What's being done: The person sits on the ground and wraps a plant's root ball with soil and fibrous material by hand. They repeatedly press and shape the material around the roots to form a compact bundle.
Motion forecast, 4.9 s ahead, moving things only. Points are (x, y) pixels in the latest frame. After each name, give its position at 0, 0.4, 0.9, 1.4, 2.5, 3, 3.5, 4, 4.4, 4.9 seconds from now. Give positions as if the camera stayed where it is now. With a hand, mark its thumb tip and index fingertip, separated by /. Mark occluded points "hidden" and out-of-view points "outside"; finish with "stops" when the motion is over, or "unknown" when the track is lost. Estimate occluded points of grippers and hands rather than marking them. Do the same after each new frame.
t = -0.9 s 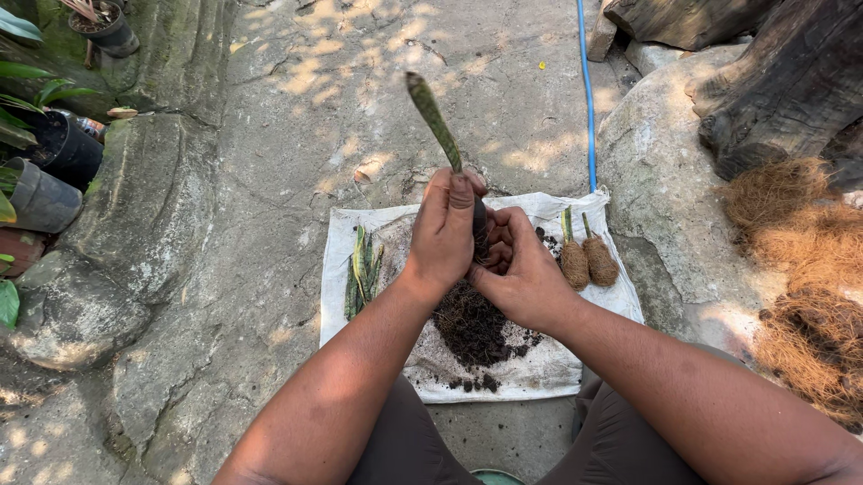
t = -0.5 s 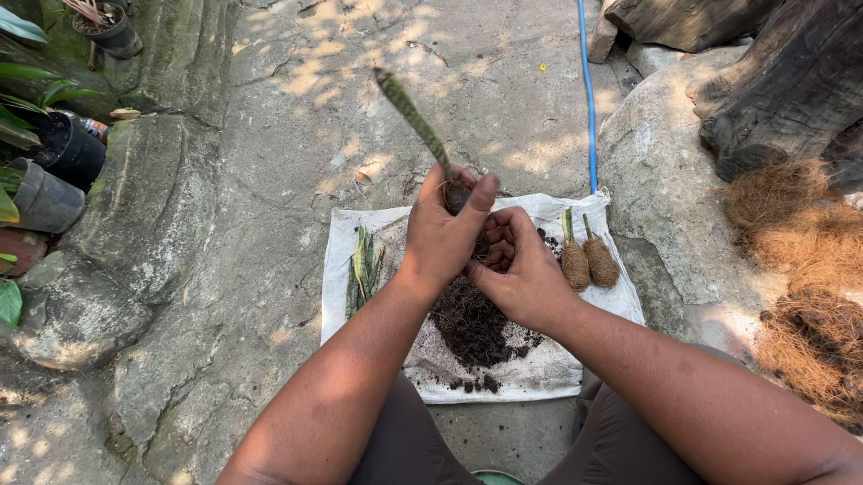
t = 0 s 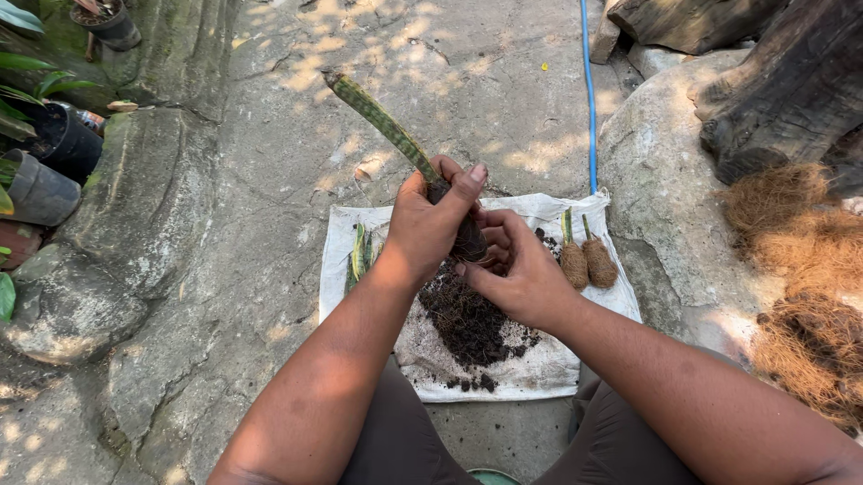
left hand: (475, 171)/(464, 187) (457, 166)/(455, 186) (449, 157)/(449, 166) (437, 153)/(449, 179) (445, 155)/(458, 171) (456, 169)/(465, 178) (440, 158)/(446, 183) (432, 163)/(447, 185) (450, 160)/(451, 179) (424, 150)/(440, 178)
right hand: (461, 271)/(476, 221) (471, 272)/(492, 225) (478, 245)/(493, 216) (476, 255)/(488, 219) (469, 248)/(485, 233) (495, 235)/(486, 233) (475, 250)/(490, 229) (481, 243)/(497, 220) (496, 226)/(482, 230) (493, 235)/(487, 225)

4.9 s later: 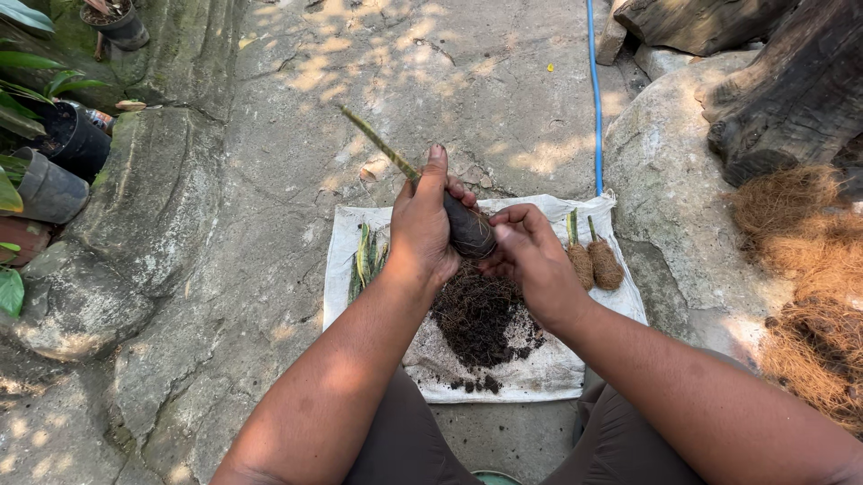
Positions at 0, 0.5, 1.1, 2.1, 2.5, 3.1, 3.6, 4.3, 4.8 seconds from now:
snake plant cutting with dark soil root ball: (461, 221) (458, 226) (463, 225) (460, 212) (464, 227) (462, 224) (470, 234) (475, 233) (474, 224)
left hand: (431, 149)/(446, 177) (439, 159)/(438, 180) (438, 158)/(454, 190) (428, 152)/(450, 179) (460, 172)/(455, 183) (464, 168)/(456, 183) (467, 178)/(462, 192) (473, 175)/(466, 194) (462, 169)/(462, 185)
right hand: (499, 235)/(493, 225) (479, 256)/(496, 227) (479, 252)/(495, 224) (494, 228)/(485, 232) (500, 228)/(479, 234) (491, 249)/(495, 225) (479, 267)/(500, 231) (483, 272)/(497, 221) (480, 261)/(509, 214)

